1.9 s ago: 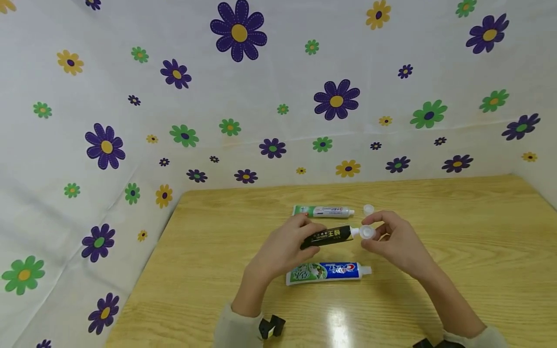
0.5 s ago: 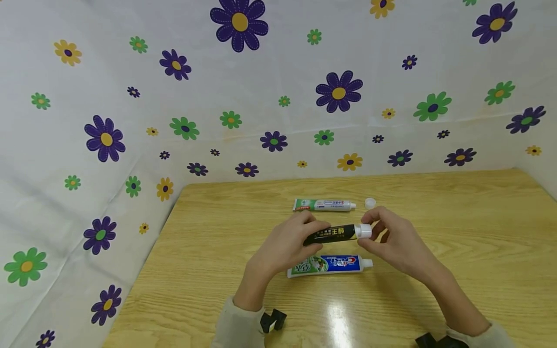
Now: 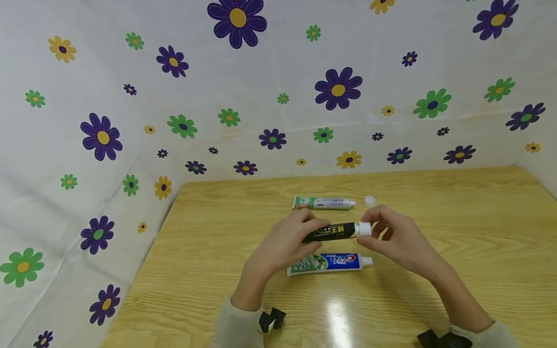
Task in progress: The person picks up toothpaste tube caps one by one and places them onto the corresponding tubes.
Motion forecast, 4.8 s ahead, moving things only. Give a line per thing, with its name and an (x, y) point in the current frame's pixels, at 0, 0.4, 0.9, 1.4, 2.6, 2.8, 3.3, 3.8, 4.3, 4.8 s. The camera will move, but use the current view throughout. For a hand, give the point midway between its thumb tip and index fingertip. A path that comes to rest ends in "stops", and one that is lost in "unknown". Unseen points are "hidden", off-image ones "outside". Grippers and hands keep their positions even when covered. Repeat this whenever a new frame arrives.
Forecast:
right hand: (347, 229) (346, 229) (345, 230) (345, 227) (347, 220) (346, 218) (348, 220) (349, 219) (351, 226) (356, 231)

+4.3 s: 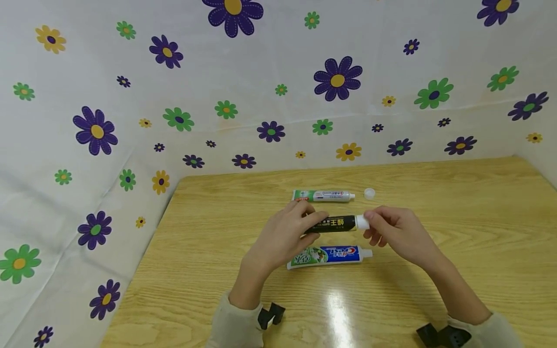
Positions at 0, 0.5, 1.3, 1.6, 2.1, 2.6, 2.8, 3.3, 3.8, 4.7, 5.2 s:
right hand: (350, 219) (355, 225) (347, 218) (347, 221) (347, 220) (348, 217) (349, 214) (347, 213) (353, 205) (349, 217) (348, 215)

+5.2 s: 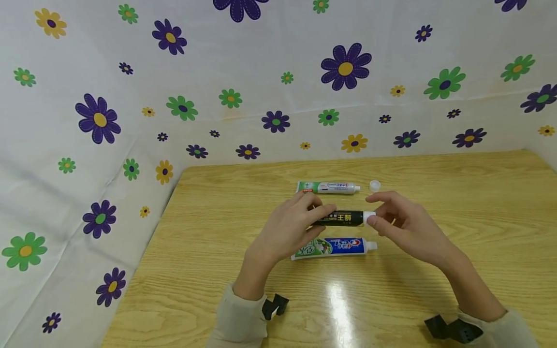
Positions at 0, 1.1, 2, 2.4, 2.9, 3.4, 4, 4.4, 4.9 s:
right hand: (354, 208) (356, 203) (353, 216) (354, 215) (352, 217) (350, 216) stops

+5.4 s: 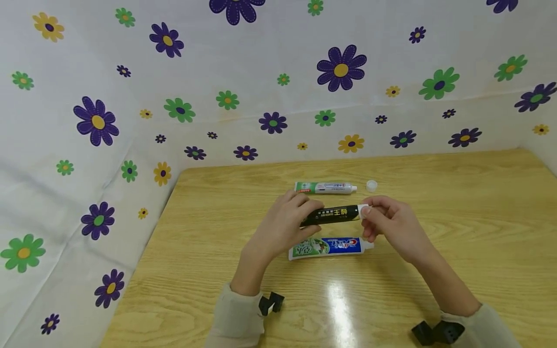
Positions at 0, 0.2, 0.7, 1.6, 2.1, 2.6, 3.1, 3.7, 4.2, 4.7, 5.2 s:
left hand: (310, 215) (304, 213) (298, 213) (300, 215) (300, 215) (300, 215) (301, 215) (298, 213) (293, 212) (294, 203) (298, 190)
right hand: (347, 207) (354, 203) (354, 203) (358, 202) (354, 205) (355, 203) (358, 204) (358, 202) (360, 202) (371, 196) (373, 185)

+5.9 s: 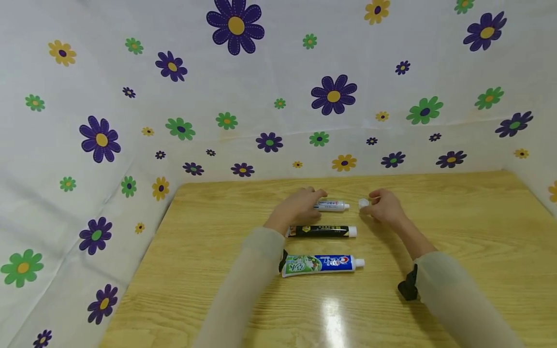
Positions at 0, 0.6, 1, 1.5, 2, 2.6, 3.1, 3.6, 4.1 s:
white and green toothpaste tube: (320, 206) (322, 206) (325, 204) (310, 190) (305, 193) (310, 215) (310, 216) (313, 220) (320, 226)
white cap of the white and green tube: (364, 203) (363, 204) (363, 204) (367, 205) (368, 199) (357, 210) (361, 213) (357, 217) (356, 222)
left hand: (312, 202) (313, 204) (313, 201) (301, 190) (296, 191) (301, 213) (299, 217) (302, 220) (309, 225)
right hand: (350, 201) (345, 203) (345, 203) (348, 202) (348, 197) (338, 208) (345, 210) (342, 217) (340, 222)

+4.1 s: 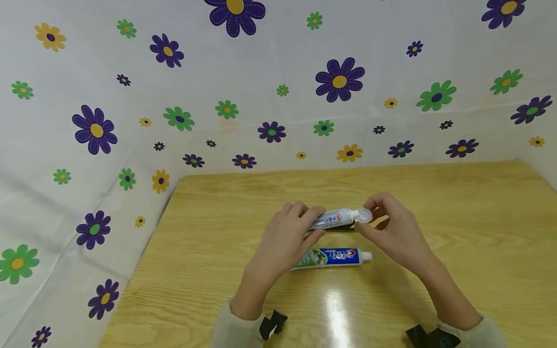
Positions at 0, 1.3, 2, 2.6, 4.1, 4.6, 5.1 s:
white and green toothpaste tube: (326, 219) (326, 223) (326, 223) (328, 224) (332, 229) (328, 227) (325, 226)
white cap of the white and green tube: (364, 216) (360, 219) (359, 220) (361, 223) (366, 231) (361, 225) (359, 226)
left hand: (313, 218) (313, 222) (314, 222) (315, 223) (321, 227) (316, 225) (314, 225)

